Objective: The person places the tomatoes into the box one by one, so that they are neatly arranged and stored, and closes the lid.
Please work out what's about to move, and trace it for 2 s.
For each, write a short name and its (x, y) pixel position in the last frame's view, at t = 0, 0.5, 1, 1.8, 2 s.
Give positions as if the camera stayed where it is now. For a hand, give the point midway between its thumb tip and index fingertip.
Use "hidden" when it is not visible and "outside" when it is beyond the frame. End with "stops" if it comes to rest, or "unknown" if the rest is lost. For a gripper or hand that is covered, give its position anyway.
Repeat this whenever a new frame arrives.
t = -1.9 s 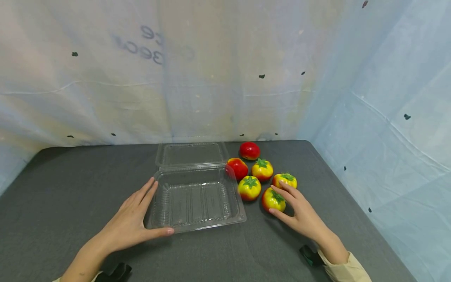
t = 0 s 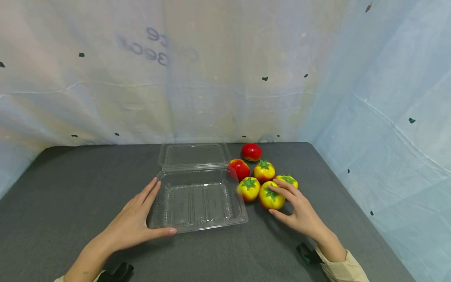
yellow-red tomato with green stem: (272, 196) (268, 192) (256, 187) (239, 183) (235, 182)
right hand: (267, 201) (262, 196) (252, 191) (234, 187) (229, 186)

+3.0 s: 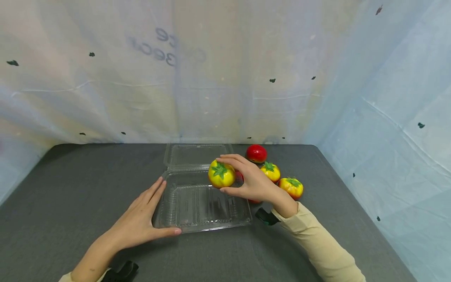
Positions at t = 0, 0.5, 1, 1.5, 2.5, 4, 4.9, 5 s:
yellow-red tomato with green stem: (222, 174) (210, 173) (199, 177) (192, 183) (180, 192) stops
right hand: (216, 176) (205, 176) (193, 179) (184, 184) (172, 193) (176, 191) (200, 173) (203, 173)

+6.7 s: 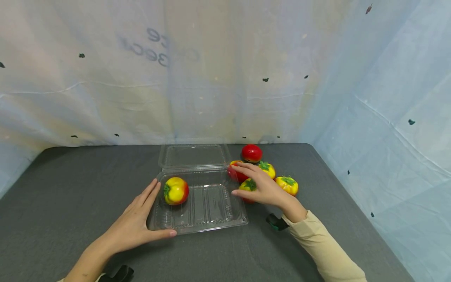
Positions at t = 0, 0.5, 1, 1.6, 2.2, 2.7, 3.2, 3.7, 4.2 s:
yellow-red tomato with green stem: (249, 190) (249, 190) (249, 190) (250, 190) (250, 191) (252, 191) (254, 189) (255, 184) (252, 180)
right hand: (230, 181) (239, 186) (243, 188) (244, 192) (243, 194) (246, 195) (250, 191) (250, 186) (247, 181)

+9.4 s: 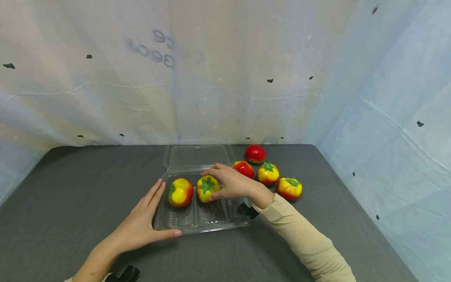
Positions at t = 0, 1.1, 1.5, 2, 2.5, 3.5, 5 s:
right hand: (202, 188) (232, 176) (245, 174) (253, 175) (258, 175) (262, 173) (259, 176)

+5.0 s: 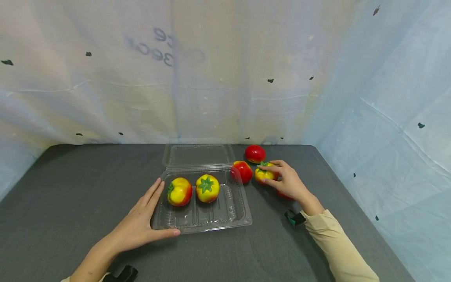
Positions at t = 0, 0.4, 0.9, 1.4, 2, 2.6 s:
yellow-red tomato with green stem: (266, 174) (267, 170) (260, 171) (249, 172) (237, 175) (231, 178)
right hand: (259, 176) (261, 172) (254, 174) (243, 176) (231, 179) (222, 184)

